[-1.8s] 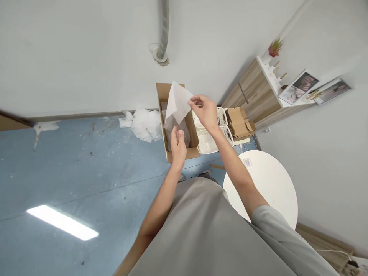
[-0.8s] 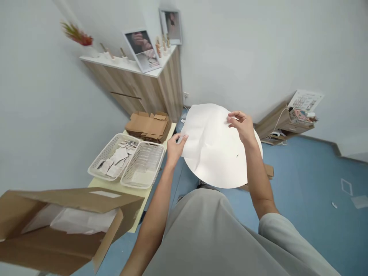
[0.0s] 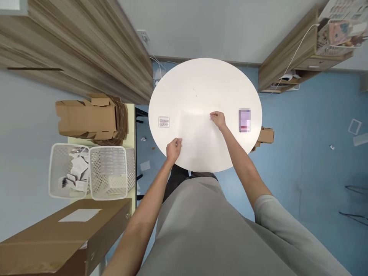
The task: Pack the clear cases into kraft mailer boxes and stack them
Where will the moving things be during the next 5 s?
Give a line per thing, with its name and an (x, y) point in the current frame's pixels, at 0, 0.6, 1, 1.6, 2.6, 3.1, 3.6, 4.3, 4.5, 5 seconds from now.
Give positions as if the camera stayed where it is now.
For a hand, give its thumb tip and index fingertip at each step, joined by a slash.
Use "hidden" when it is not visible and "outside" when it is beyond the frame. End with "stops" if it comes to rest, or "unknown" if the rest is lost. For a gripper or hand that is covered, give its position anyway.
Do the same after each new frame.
white wrapping sheet: (198, 136) (191, 127) (195, 131) (195, 132) (195, 124) (194, 125) (195, 124) (187, 124) (186, 123) (185, 121)
small clear plastic case: (164, 121) (164, 121) (164, 121) (163, 121) (190, 138) (192, 137) (192, 138) hidden hidden hidden
left hand: (181, 138)/(182, 144) (185, 138)/(182, 131) (188, 131)/(186, 132) (176, 128)/(170, 119) (189, 144)/(193, 133) (190, 144)/(194, 133) (193, 143)/(193, 133) (184, 140)/(186, 140) (185, 140)/(185, 141) (190, 139)/(186, 132)
right hand: (212, 116)/(210, 115) (187, 126)/(183, 128) (202, 124)/(201, 130) (207, 127)/(210, 130) (209, 124)/(209, 125) (212, 137)/(212, 138) (194, 139)/(194, 141) (186, 142)/(186, 138) (184, 139)/(185, 128) (185, 137)/(185, 127)

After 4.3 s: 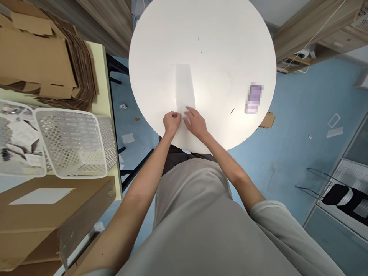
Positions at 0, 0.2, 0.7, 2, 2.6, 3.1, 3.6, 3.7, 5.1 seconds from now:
white wrapping sheet: (185, 94) (183, 92) (182, 89) (184, 93) (183, 88) (181, 89) (184, 95) (186, 102) (182, 113)
left hand: (179, 114)/(180, 115) (179, 115)/(179, 116) (186, 114)/(181, 104) (182, 118)/(185, 106) (180, 102)/(180, 108) (182, 100)/(175, 94) (186, 115)/(187, 99) (187, 122)/(188, 107) (175, 118)/(172, 112)
right hand: (181, 117)/(181, 112) (179, 113)/(181, 99) (180, 111)/(180, 98) (191, 116)/(189, 105) (189, 97)/(191, 104) (184, 101)/(183, 92) (185, 114)/(185, 101) (188, 121)/(187, 110) (183, 122)/(185, 112)

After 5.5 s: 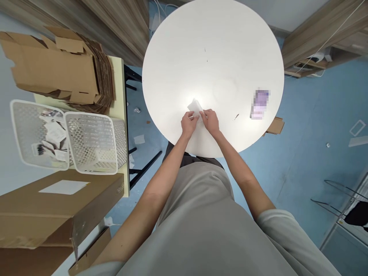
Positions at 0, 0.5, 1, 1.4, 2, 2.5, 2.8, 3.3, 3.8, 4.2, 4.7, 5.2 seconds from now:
white wrapping sheet: (195, 109) (198, 111) (165, 86) (169, 88) (160, 84) stops
kraft mailer box: (55, 66) (55, 66) (55, 66) (55, 66) (55, 66) (57, 73) (62, 73) outside (180, 48) (200, 104) stops
left hand: (198, 116)/(195, 112) (193, 117)/(192, 112) (157, 91)/(157, 84) (158, 91)/(158, 84) (103, 83)/(91, 78) (86, 84)/(96, 88) (87, 86)/(94, 85) outside (167, 89)/(177, 88) (187, 127)/(190, 128) (189, 128)/(193, 126) (186, 125)/(186, 112)
right hand: (200, 110)/(200, 117) (205, 112)/(205, 110) (167, 85)/(166, 85) (170, 88)/(168, 90) (145, 91)/(149, 86) (96, 100)/(90, 90) (103, 105)/(104, 98) (91, 101)/(85, 90) (196, 117)/(197, 99) (216, 135)/(215, 126) (198, 124)/(204, 115) (207, 125)/(216, 117)

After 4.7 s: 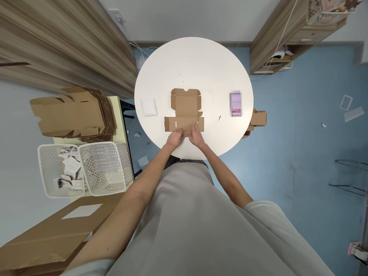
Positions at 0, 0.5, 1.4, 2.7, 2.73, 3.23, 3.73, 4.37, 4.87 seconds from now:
left hand: (182, 137)/(185, 135) (179, 135)/(176, 125) (180, 135)/(177, 125) (177, 124)/(175, 123) (177, 124)/(175, 123) (176, 125)/(174, 123) (175, 127)/(175, 119) (180, 129)/(177, 116) (180, 130)/(179, 120)
right hand: (187, 132)/(192, 123) (196, 131)/(203, 123) (188, 112)/(195, 103) (187, 132)/(192, 111) (188, 132)/(192, 112) (189, 133)/(192, 111) (191, 128)/(192, 113) (208, 126)/(207, 126) (198, 128)/(200, 127)

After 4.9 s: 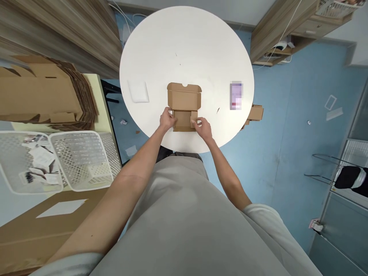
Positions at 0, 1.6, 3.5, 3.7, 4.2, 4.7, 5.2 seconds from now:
white wrapping sheet: (139, 91) (146, 93) (184, 126) (184, 126) (184, 126) (184, 126) hidden
kraft mailer box: (185, 109) (186, 111) (186, 114) (186, 117) (185, 119) (183, 124) (184, 131)
left hand: (175, 120)/(173, 110) (151, 98)/(141, 91) (178, 114)/(176, 110) (176, 116)/(177, 114) (177, 115)/(174, 111) (176, 120)/(174, 110) (175, 140)/(174, 123)
right hand: (195, 120)/(197, 119) (199, 122)/(197, 123) (199, 111)/(194, 114) (197, 117)/(195, 113) (196, 123)/(195, 117) (197, 127)/(195, 119) (194, 142)/(196, 126)

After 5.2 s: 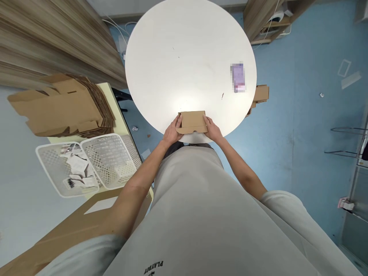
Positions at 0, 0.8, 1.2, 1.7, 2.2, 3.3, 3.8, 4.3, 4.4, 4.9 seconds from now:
kraft mailer box: (193, 122) (193, 125) (193, 119) (192, 116) (192, 115) (191, 113) (190, 114) (199, 115) (205, 118) (239, 132)
left hand: (186, 132)/(182, 115) (182, 136)/(183, 120) (181, 121)/(184, 121) (180, 116)/(179, 115) (179, 116)/(178, 114) (177, 113)/(177, 112) (177, 114)/(175, 111) (187, 117)/(185, 116) (192, 118)/(191, 121) (226, 135)/(224, 135)
right hand: (204, 131)/(203, 115) (203, 135)/(201, 121) (206, 123)/(202, 118) (205, 116)/(204, 119) (203, 118)/(203, 121) (205, 116)/(203, 119) (203, 117)/(201, 116) (208, 117)/(208, 121) (215, 117)/(215, 121) (251, 137)/(250, 136)

